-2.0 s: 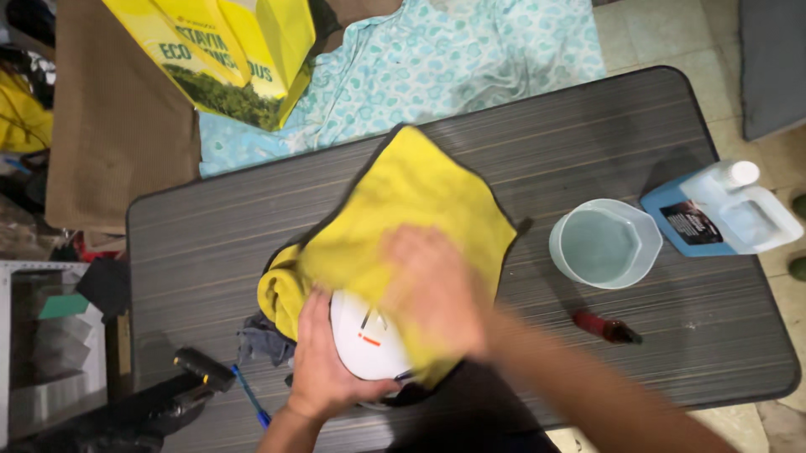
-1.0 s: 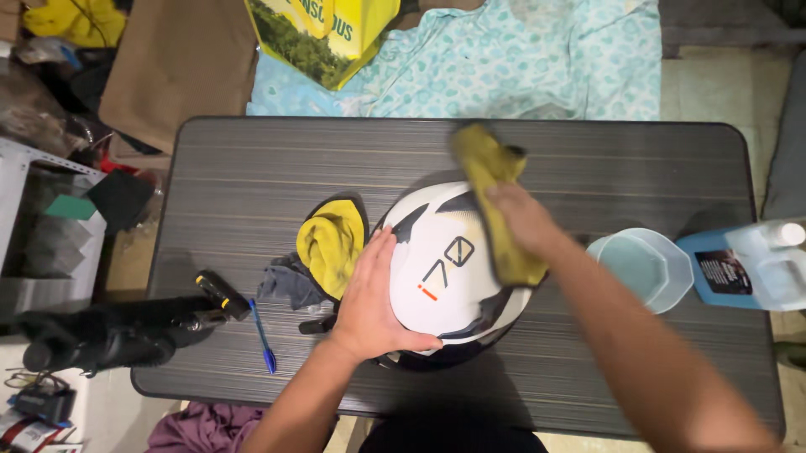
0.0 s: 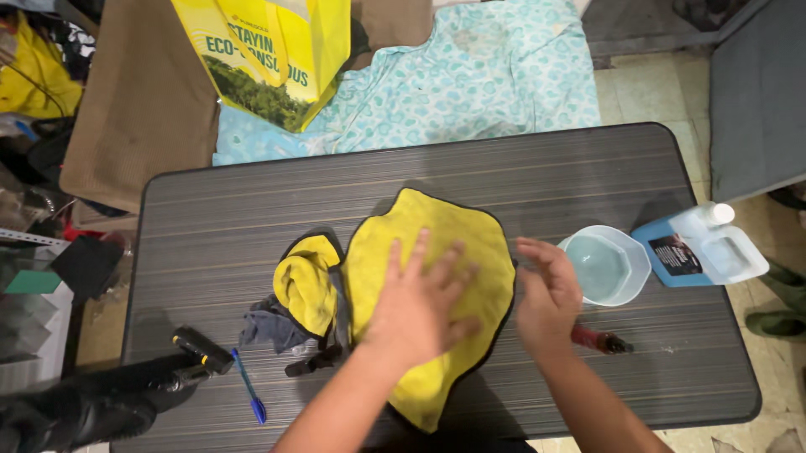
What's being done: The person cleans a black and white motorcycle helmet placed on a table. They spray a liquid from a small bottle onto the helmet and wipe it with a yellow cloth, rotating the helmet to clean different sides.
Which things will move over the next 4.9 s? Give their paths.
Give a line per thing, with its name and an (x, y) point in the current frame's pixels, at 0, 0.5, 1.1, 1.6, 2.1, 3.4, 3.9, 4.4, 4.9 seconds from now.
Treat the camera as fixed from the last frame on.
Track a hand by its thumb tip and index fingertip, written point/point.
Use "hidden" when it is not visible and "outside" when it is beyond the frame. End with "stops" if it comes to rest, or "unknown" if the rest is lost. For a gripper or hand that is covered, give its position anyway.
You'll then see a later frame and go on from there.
black and white motorcycle helmet: (422, 306) (403, 298) (401, 295) (403, 293) (393, 301) stops
yellow cloth with gray back: (428, 296) (344, 296) (382, 286) (348, 306) (396, 257) (436, 233) (426, 228) (418, 279) (460, 263)
left hand: (470, 318)/(466, 256) (351, 274)/(354, 259) (413, 279)/(384, 238) (353, 263)/(353, 256) (431, 244)/(423, 223) (332, 298)/(311, 272) (344, 294)/(327, 264) (348, 289)/(336, 260) (347, 289)/(336, 260)
right hand: (524, 272)/(517, 253) (488, 259)/(488, 237) (485, 258)/(490, 236) (482, 257)/(486, 235) (479, 258)/(478, 239) (410, 245)/(413, 237) (405, 246)/(394, 213) (389, 327)/(381, 276) (401, 275)/(392, 248)

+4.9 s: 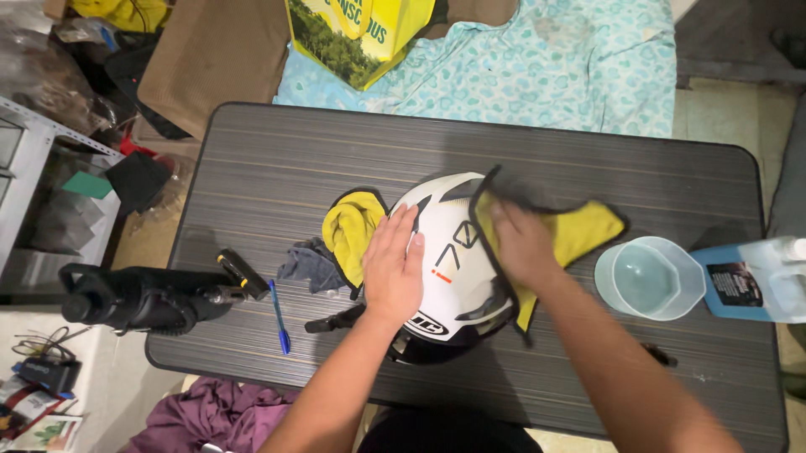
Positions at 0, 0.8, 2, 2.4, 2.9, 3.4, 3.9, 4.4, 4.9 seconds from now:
yellow cloth with gray back: (531, 242) (495, 206) (474, 260) (454, 259) (436, 253) (430, 258) (418, 260) stops
small red spray bottle: (655, 355) (655, 355) (655, 355) (655, 355) (647, 352) (587, 346) (502, 264) (476, 247) (493, 289)
left hand: (418, 239)/(412, 210) (399, 240)/(403, 211) (495, 320)/(506, 264) (429, 253)/(420, 214) (477, 263)/(452, 218) (404, 205)/(435, 211) (406, 206)/(426, 196) (391, 200)/(414, 191) (388, 199)/(417, 192)
right hand: (469, 241)/(465, 213) (459, 227)/(457, 206) (440, 387)/(414, 364) (639, 372)/(688, 376) (614, 337)/(650, 326) (549, 331)/(566, 269) (478, 263)/(477, 207) (469, 250)/(456, 197) (459, 278)/(453, 198)

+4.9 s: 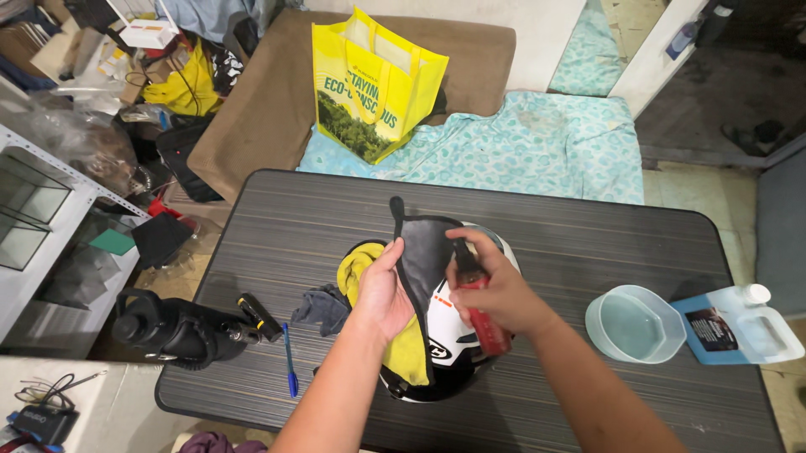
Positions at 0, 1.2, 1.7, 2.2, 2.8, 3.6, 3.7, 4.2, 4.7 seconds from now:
small red spray bottle: (481, 302) (484, 294) (488, 291) (483, 290) (490, 280) (481, 285) stops
left hand: (397, 240)/(420, 235) (405, 245)/(427, 240) (409, 246)/(429, 237) (414, 247)/(439, 242) (407, 247)/(431, 238) (401, 245)/(434, 238) stops
right hand: (455, 300)/(449, 237) (485, 234)/(460, 258) (472, 233)/(465, 270) (465, 238)/(462, 274) (478, 242)/(475, 274) (472, 252)/(469, 284) stops

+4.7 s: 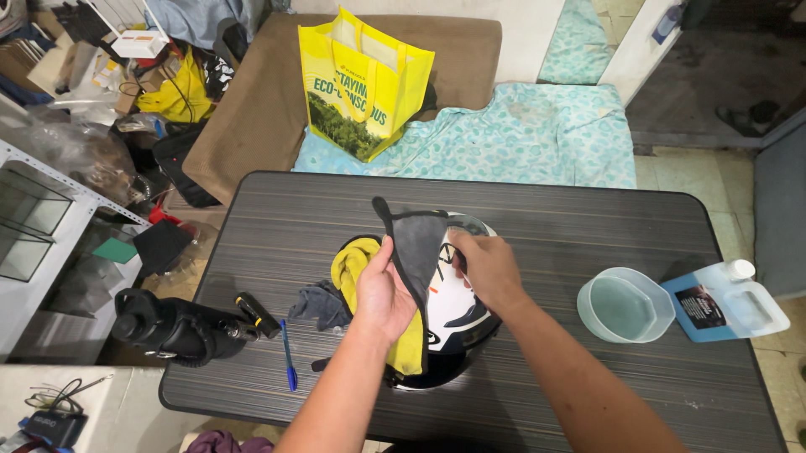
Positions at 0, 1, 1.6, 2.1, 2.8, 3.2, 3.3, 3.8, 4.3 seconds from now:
black and white motorcycle helmet: (441, 299) (441, 299) (441, 299) (441, 299) (430, 282) (426, 291) (425, 290) (433, 288) (433, 292)
yellow cloth with gray back: (411, 279) (404, 280) (397, 282) (415, 286) (406, 290) (470, 286) (453, 283) (482, 272) (492, 285)
small red spray bottle: (462, 266) (588, 329) (586, 347) stops
left hand: (386, 238)/(420, 230) (376, 244)/(405, 235) (368, 241)/(394, 236) (409, 256)/(410, 232) (427, 321)/(424, 310) (403, 252)/(398, 234) (391, 241)/(385, 223) (388, 243)/(379, 225) (389, 243)/(378, 227)
right hand: (454, 233)/(454, 270) (567, 334)/(582, 317) (566, 354)/(600, 345) (497, 336)/(501, 316) (446, 279)/(433, 248) (463, 256)/(462, 232) (441, 280)/(440, 250) (444, 287)/(440, 256) (477, 269)/(481, 241)

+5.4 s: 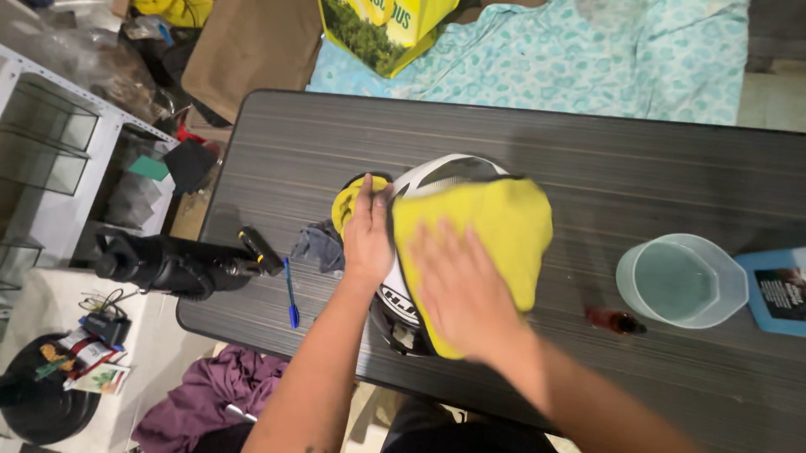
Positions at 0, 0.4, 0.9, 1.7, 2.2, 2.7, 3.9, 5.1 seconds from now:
yellow cloth with gray back: (472, 258) (471, 262) (472, 259) (519, 243) (483, 260) (477, 276) (500, 263) (557, 286)
left hand: (378, 197)/(367, 175) (377, 199)/(370, 179) (375, 200)/(368, 178) (378, 199)/(370, 180) (381, 198)/(374, 181) (375, 195)/(373, 179) (404, 204)/(393, 187) (402, 200)/(396, 184)
right hand: (439, 277)/(434, 236) (430, 264)/(429, 231) (422, 273)/(420, 235) (497, 227)/(501, 191) (452, 279)/(446, 241) (449, 278)/(440, 246) (478, 252)/(474, 217) (521, 265)/(518, 242)

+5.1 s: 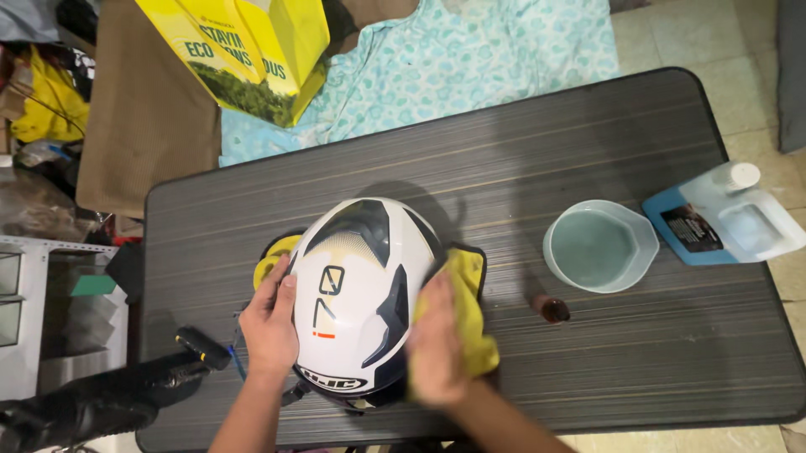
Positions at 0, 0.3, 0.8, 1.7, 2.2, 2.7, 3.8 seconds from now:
black and white motorcycle helmet: (365, 302) (360, 306) (355, 311) (363, 318) (341, 319) (341, 329) (397, 280)
yellow cloth with gray back: (460, 317) (456, 277) (467, 281) (435, 244) (354, 285) (361, 291) (335, 249)
left hand: (290, 278)/(284, 260) (290, 278)/(283, 262) (286, 285)/(278, 268) (290, 288)/(284, 269) (236, 302)/(230, 268) (379, 288)/(362, 241) (336, 252)/(340, 230)
right hand: (418, 309)/(412, 284) (423, 243)/(415, 218) (431, 266)/(429, 241) (400, 239)/(378, 221) (309, 375)/(291, 317) (420, 294)/(409, 265) (419, 253)/(448, 197)

